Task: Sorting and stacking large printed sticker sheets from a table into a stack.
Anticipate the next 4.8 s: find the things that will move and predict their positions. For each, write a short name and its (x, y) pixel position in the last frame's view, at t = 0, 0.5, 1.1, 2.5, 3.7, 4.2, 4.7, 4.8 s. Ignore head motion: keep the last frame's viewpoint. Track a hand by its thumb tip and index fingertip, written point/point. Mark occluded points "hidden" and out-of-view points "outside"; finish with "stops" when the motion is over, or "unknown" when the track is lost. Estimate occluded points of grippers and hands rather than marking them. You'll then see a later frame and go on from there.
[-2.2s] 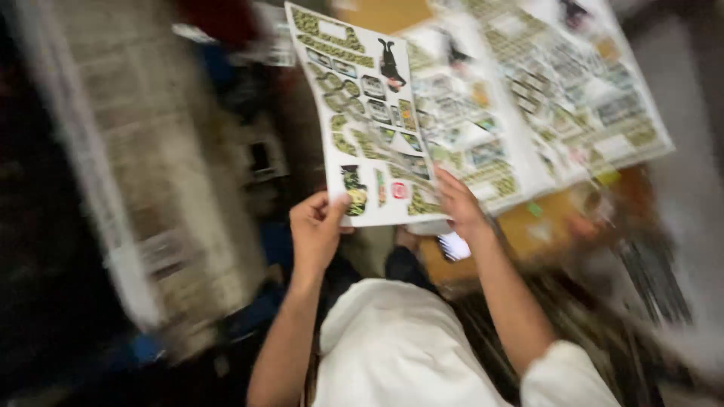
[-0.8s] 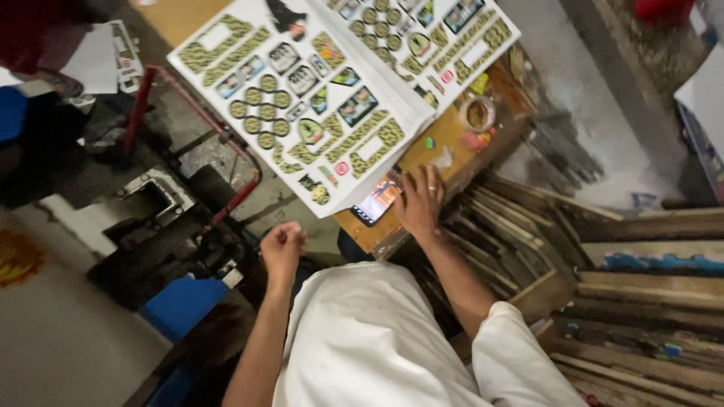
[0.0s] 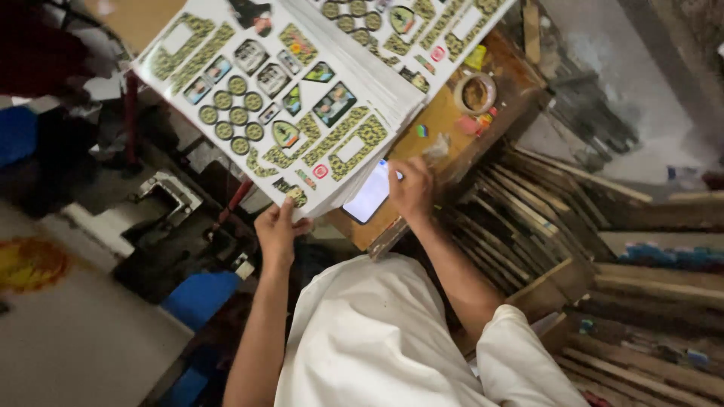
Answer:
camouflage printed sticker sheet: (271, 96) (20, 207) outside hidden hidden hidden hidden hidden
camouflage printed sticker sheet: hidden (323, 126) (323, 126) (271, 91) outside hidden hidden hidden
camouflage printed sticker sheet: hidden hidden hidden hidden (252, 134) (252, 134) (260, 96) (251, 94)
left hand: (287, 199)/(296, 201) (136, 289)/(149, 283) (68, 404)/(76, 401) (296, 195)/(295, 206) outside (288, 224)/(291, 223) (295, 195)/(295, 207) (292, 192)/(292, 206)
right hand: (385, 169)/(388, 163) (229, 219)/(219, 190) (179, 316)/(152, 307) (373, 141)/(372, 120) (202, 286)/(192, 282) (360, 230)/(360, 228) (362, 218)/(355, 207) (364, 204)/(361, 193)

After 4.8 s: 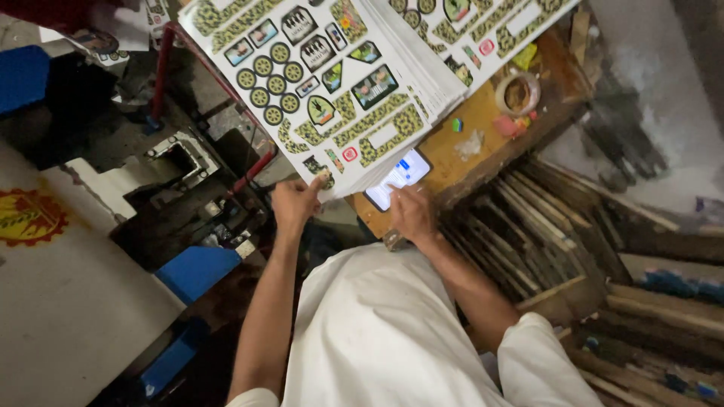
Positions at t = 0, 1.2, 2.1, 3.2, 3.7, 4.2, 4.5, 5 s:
camouflage printed sticker sheet: (308, 74) outside outside outside hidden hidden hidden hidden
camouflage printed sticker sheet: hidden (288, 180) (306, 87) (70, 185) outside stops
camouflage printed sticker sheet: hidden hidden hidden (351, 140) (351, 140) (351, 140) (303, 74) (309, 85)
left hand: (321, 177)/(319, 190) (84, 325)/(86, 324) (318, 193)/(315, 199) (143, 264)/(156, 266) (85, 335)/(85, 332) (284, 265)/(287, 259) (301, 209)/(313, 212) (284, 180)/(285, 167)
right hand: (392, 197)/(390, 186) (177, 269)/(156, 259) (405, 213)/(402, 204) (235, 196)/(231, 160) (211, 241)/(183, 226) (317, 207)/(314, 169) (304, 199)/(305, 168) (404, 151)/(410, 129)

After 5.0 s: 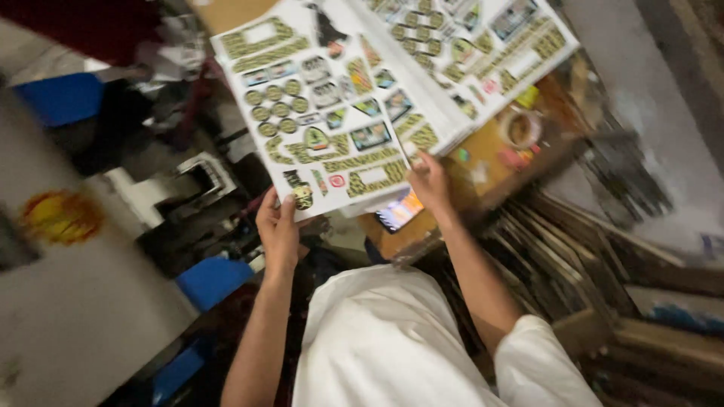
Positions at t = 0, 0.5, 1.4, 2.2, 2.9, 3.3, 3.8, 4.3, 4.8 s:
camouflage printed sticker sheet: (322, 107) (81, 198) outside outside outside outside hidden hidden hidden
camouflage printed sticker sheet: (402, 113) (402, 113) (402, 113) (317, 92) (86, 177) (12, 270) outside stops
camouflage printed sticker sheet: hidden hidden hidden hidden (328, 137) (328, 137) (328, 137) (328, 137) (314, 106)
left hand: (293, 195)/(294, 183) (160, 288)/(176, 281) (114, 365)/(129, 359) (318, 196)/(325, 195) (156, 282)/(171, 275) (109, 287)/(117, 291) (85, 362)/(95, 353) (315, 249)/(320, 246) (312, 190)/(317, 181)
right hand: (408, 171)/(415, 150) (285, 195)/(272, 176) (340, 194)/(340, 162) (336, 194)/(335, 172) (278, 190)/(263, 174) (193, 243)/(180, 218) (303, 206)/(294, 181) (324, 207)/(318, 182) (388, 157)/(396, 132)

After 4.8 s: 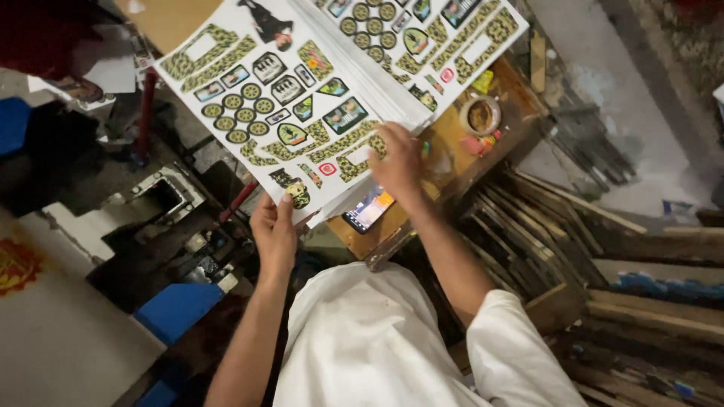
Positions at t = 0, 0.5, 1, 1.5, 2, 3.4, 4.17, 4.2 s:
camouflage printed sticker sheet: (277, 107) (78, 212) outside outside outside outside hidden hidden
camouflage printed sticker sheet: hidden (358, 117) (358, 117) (358, 117) (358, 117) (89, 212) hidden hidden
left hand: (285, 196)/(290, 186) (183, 279)/(196, 273) (81, 322)/(89, 324) (60, 365)/(68, 352) (312, 234)/(312, 227) (68, 329)/(79, 328) (229, 284)/(233, 276) (251, 275)/(255, 268)
right hand: (365, 157)/(371, 130) (303, 184)/(289, 167) (175, 263)/(159, 238) (279, 204)/(270, 177) (303, 204)/(293, 171) (176, 254)/(163, 227) (313, 221)/(309, 186) (314, 220)/(309, 187)

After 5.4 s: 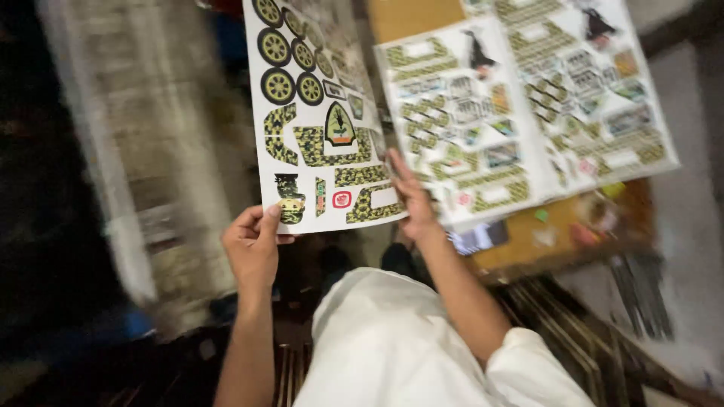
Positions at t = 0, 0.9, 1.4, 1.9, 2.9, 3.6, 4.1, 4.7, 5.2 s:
camouflage printed sticker sheet: (322, 107) (95, 142) (95, 142) (95, 142) (95, 142) hidden hidden hidden hidden
camouflage printed sticker sheet: (455, 124) (455, 124) (455, 124) (447, 110) (166, 138) hidden hidden hidden hidden
camouflage printed sticker sheet: hidden hidden hidden hidden (425, 176) (425, 176) (395, 109) (382, 110) (152, 125)
left hand: (275, 208)/(282, 207) (130, 261)/(137, 263) (364, 237)/(367, 236) (384, 196)/(385, 190) (154, 215)/(161, 220) (326, 277)/(328, 262) (359, 224)/(361, 219) (336, 181)/(336, 165) (177, 225)/(186, 228)
right hand: (393, 180)/(386, 157) (327, 211)/(322, 191) (378, 212)/(383, 188) (437, 186)/(446, 169) (271, 190)/(271, 163) (374, 204)/(388, 173) (364, 200)/(375, 171) (428, 182)/(442, 163) (285, 189)/(281, 154)

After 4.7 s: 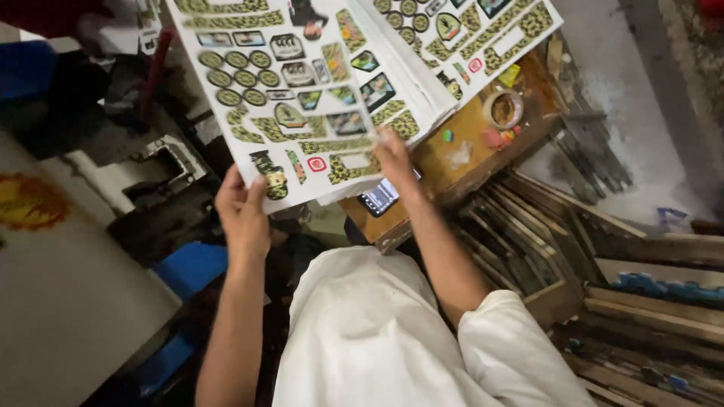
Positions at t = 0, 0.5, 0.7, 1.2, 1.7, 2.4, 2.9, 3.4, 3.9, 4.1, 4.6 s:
camouflage printed sticker sheet: (283, 85) outside outside outside outside outside outside hidden hidden hidden hidden
camouflage printed sticker sheet: (379, 85) (379, 85) (379, 85) (379, 85) (379, 85) (278, 76) (19, 171) outside stops
camouflage printed sticker sheet: hidden hidden hidden hidden hidden (370, 88) (370, 88) (370, 88) (370, 88) (370, 88) (287, 88)
left hand: (263, 180)/(258, 161) (106, 275)/(120, 274) (77, 264)/(83, 268) (82, 342)/(71, 340) (309, 229)/(313, 230) (262, 169)/(258, 151) (123, 268)/(139, 266) (69, 279)/(76, 286) (222, 294)/(225, 282) (301, 251)/(299, 242) (304, 180)/(305, 175)
right hand: (373, 149)/(385, 123) (207, 205)/(189, 167) (177, 225)/(166, 188) (274, 172)/(258, 154) (319, 188)/(316, 157) (367, 146)/(374, 122) (250, 163)/(239, 148) (168, 214)/(148, 196) (311, 186)/(317, 147) (307, 199)/(306, 159) (330, 163)/(332, 132)

